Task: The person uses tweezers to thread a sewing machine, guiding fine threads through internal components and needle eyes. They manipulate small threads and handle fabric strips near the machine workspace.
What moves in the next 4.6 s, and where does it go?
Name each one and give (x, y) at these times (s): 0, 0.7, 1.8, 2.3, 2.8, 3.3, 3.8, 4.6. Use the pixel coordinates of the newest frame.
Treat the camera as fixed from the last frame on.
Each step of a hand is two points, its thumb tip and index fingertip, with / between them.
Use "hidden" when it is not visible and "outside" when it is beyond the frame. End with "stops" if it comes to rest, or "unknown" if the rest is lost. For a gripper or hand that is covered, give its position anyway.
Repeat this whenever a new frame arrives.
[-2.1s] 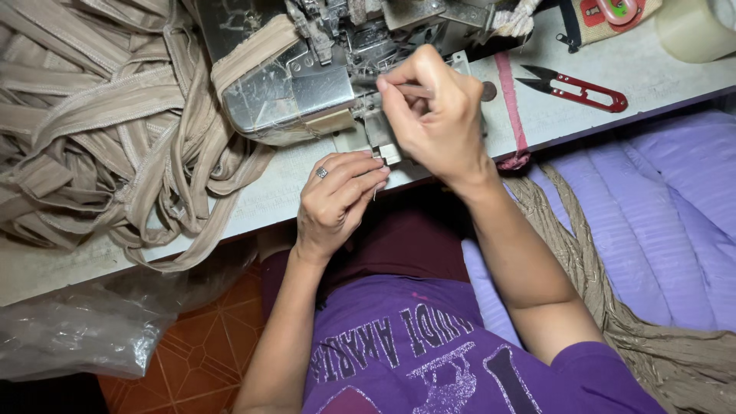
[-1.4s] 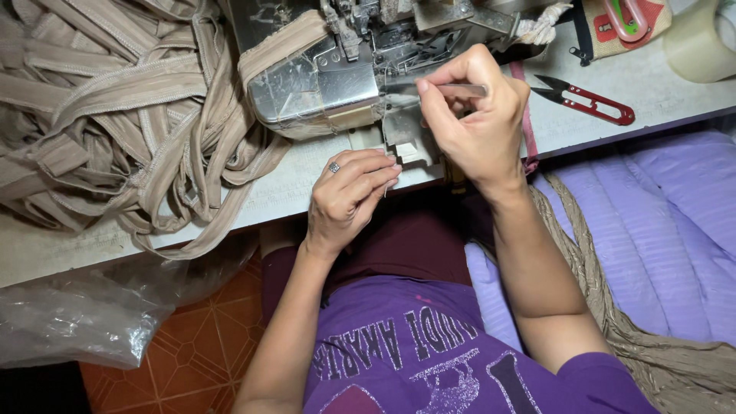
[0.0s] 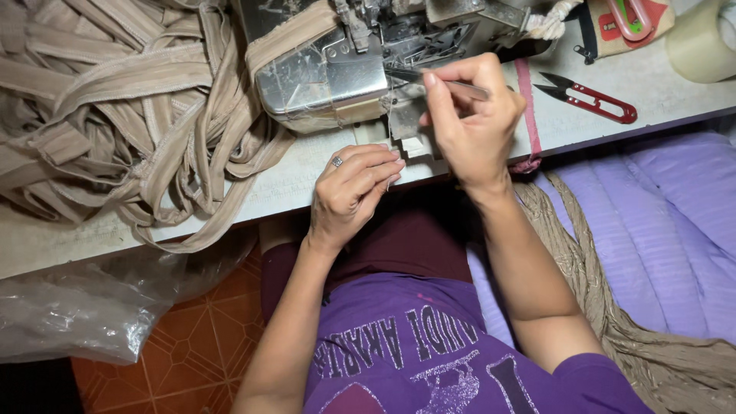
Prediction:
metal tweezers: (437, 82) (440, 108) (430, 99) (443, 100) (481, 101) (420, 133) (463, 138) (548, 107)
left hand: (399, 173)/(401, 165) (398, 172)/(400, 164) (398, 173)/(400, 165) (396, 173)/(398, 166) (396, 176)/(397, 165) (391, 171)/(395, 168) (398, 169)/(401, 162) (422, 174)/(429, 171)
right hand: (428, 72)/(436, 80) (433, 93)/(442, 102) (422, 87)/(425, 92) (426, 89)/(431, 94) (478, 88)/(490, 96) (415, 120)/(413, 127) (461, 126)/(469, 122) (584, 108)/(571, 101)

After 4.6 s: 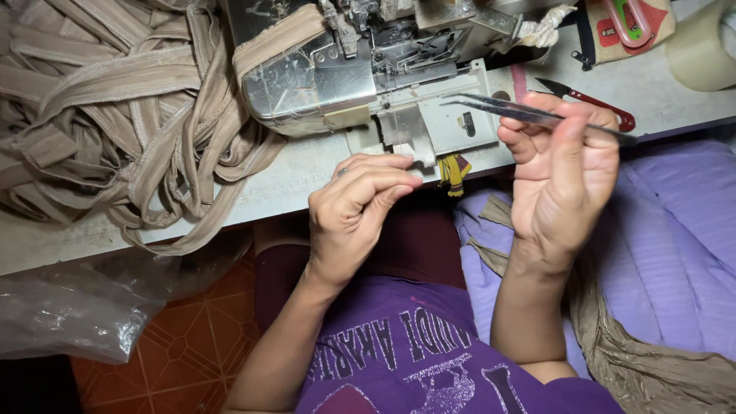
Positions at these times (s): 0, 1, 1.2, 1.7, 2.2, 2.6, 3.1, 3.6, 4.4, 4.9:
metal tweezers: (538, 117) (505, 148) (504, 148) (508, 145) (503, 146) (473, 80) (460, 70) (458, 73) (458, 64) (455, 78)
left hand: (409, 184)/(416, 181) (422, 149)/(431, 154) (417, 148)/(430, 155) (415, 145)/(428, 144) (417, 147)/(431, 147) (374, 171)/(363, 144) (333, 174)/(336, 168) stops
right hand: (575, 119)/(562, 111) (499, 150)/(523, 141) (497, 147)/(521, 143) (504, 147)/(526, 138) (498, 144)/(521, 140) (462, 73)/(481, 78) (449, 62)/(467, 66) (447, 65)/(465, 68) (447, 56)/(465, 57) (442, 78)/(463, 76)

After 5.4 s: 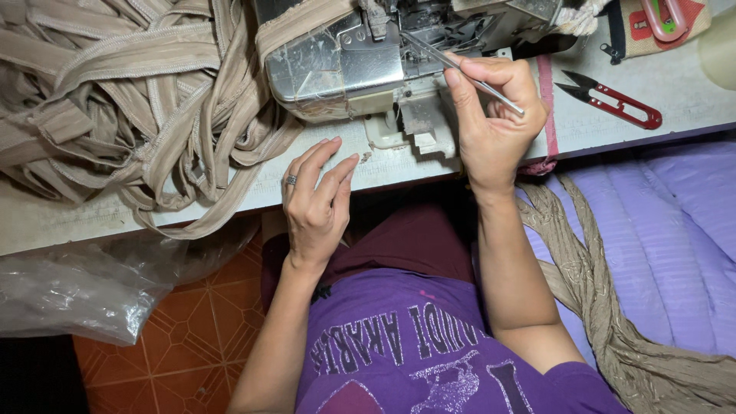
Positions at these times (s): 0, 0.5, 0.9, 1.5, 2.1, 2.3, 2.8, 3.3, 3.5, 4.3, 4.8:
metal tweezers: (462, 72) (458, 68) (445, 67) (440, 67) (442, 69) (440, 66) (438, 73) (440, 74) (442, 76) (440, 67) (442, 57)
right hand: (451, 70)/(465, 71) (449, 56)/(458, 62) (439, 56)/(446, 62) (436, 57)/(441, 64) (436, 56)/(441, 63) (435, 53)/(439, 61) (430, 64)/(441, 68) (434, 62)/(440, 69) (435, 63)/(442, 69) (433, 57)/(442, 64) (432, 44)/(440, 50)

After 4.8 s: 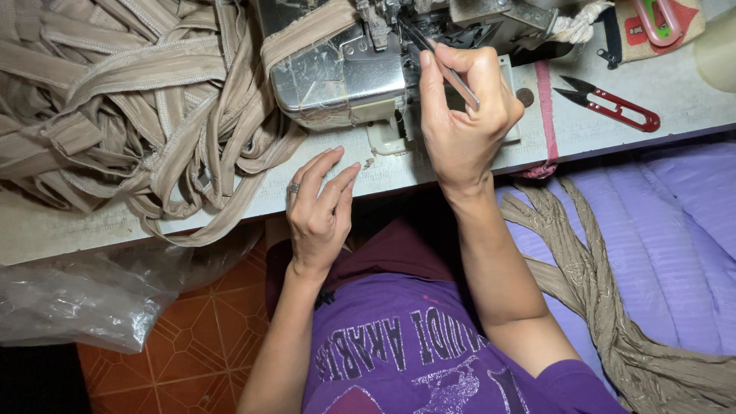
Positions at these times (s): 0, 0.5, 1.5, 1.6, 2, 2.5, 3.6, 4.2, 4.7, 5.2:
metal tweezers: (440, 64) (464, 71) (504, 89) (467, 76) (491, 110) (565, 107) (510, 103) (476, 82) (441, 79) (489, 154)
fine white thread: hidden hidden (457, 198) (454, 203) (436, 230) hidden (386, 128) stops
left hand: (352, 171)/(356, 167) (352, 172)/(356, 166) (448, 185)/(467, 166) (452, 201)/(475, 179) (426, 214)/(427, 160) (404, 187)/(416, 176) (385, 198)/(388, 188) (399, 186)/(401, 179) (408, 201)/(404, 198) (415, 188)/(412, 187)
right hand: (431, 52)/(439, 58) (452, 58)/(463, 64) (481, 76)/(454, 90) (438, 62)/(429, 91) (433, 121)/(443, 144) (640, 80)/(548, 61) (487, 85)/(494, 84) (448, 71)/(459, 64) (422, 60)/(428, 64) (448, 147)/(451, 146)

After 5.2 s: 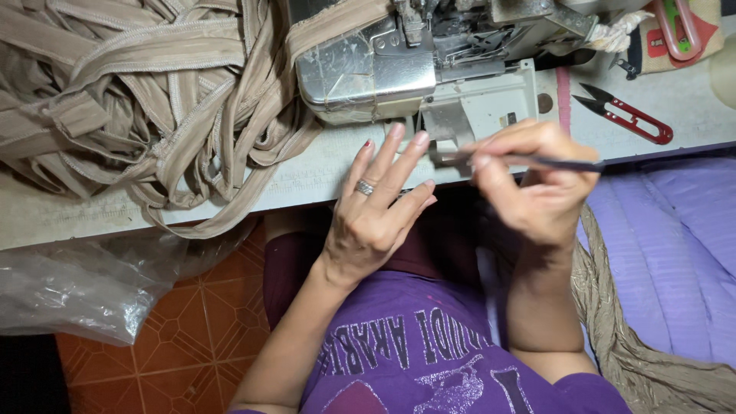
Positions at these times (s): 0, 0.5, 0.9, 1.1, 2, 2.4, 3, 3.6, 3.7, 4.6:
metal tweezers: (520, 160) (510, 76) (538, 98) (512, 151) (532, 153) (529, 155) (526, 158) (492, 153) (473, 175) (592, 167)
fine white thread: (419, 122) (419, 122) (419, 122) (419, 122) (481, 208) (520, 224) (481, 195) (443, 167) (452, 163) hidden
left hand: (437, 190)/(433, 188) (423, 195)/(424, 191) (423, 194)/(421, 188) (434, 198)/(433, 189) (477, 293)/(449, 233) (455, 185)/(459, 178) (495, 211)/(517, 159) (445, 163)/(455, 152) (453, 144)/(469, 127) (481, 135)/(499, 121)
right hand: (477, 150)/(481, 149) (475, 58)/(486, 57) (501, 83)/(513, 83) (475, 149)/(489, 138) (476, 148)/(465, 148) (616, 300)/(587, 283) (485, 166)/(524, 193) (435, 171)/(434, 179) (434, 189)/(421, 172) (579, 135)/(563, 128)

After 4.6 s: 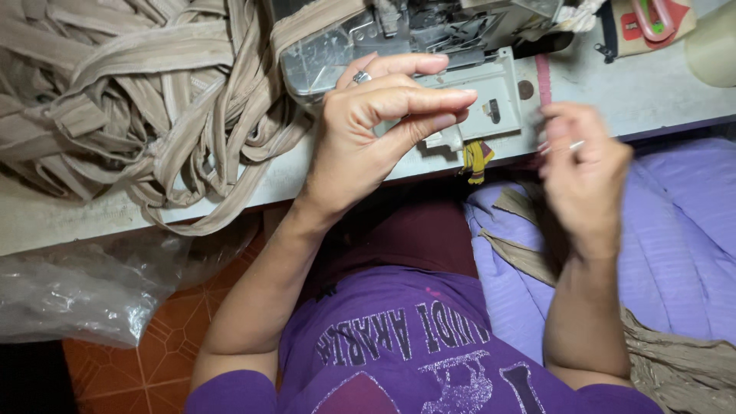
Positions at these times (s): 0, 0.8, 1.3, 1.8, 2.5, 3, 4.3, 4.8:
metal tweezers: (569, 148) (588, 105) (622, 101) (522, 142) (553, 144) (531, 133) (542, 127) (563, 128)
red thread snips: hidden (560, 106) (604, 92) stops
left hand: (452, 116)/(467, 100) (444, 126)/(454, 100) (473, 126)/(478, 90) (457, 121)/(477, 78) (454, 126)/(449, 131) (457, 121)/(450, 132) (452, 126)/(447, 138) (459, 147)/(459, 119)
right hand: (555, 118)/(540, 113) (581, 85)/(576, 86) (622, 83)/(579, 95) (478, 123)/(461, 158) (465, 140)/(474, 126) (476, 122)/(453, 150) (475, 129)/(463, 151) (474, 135)/(478, 139)

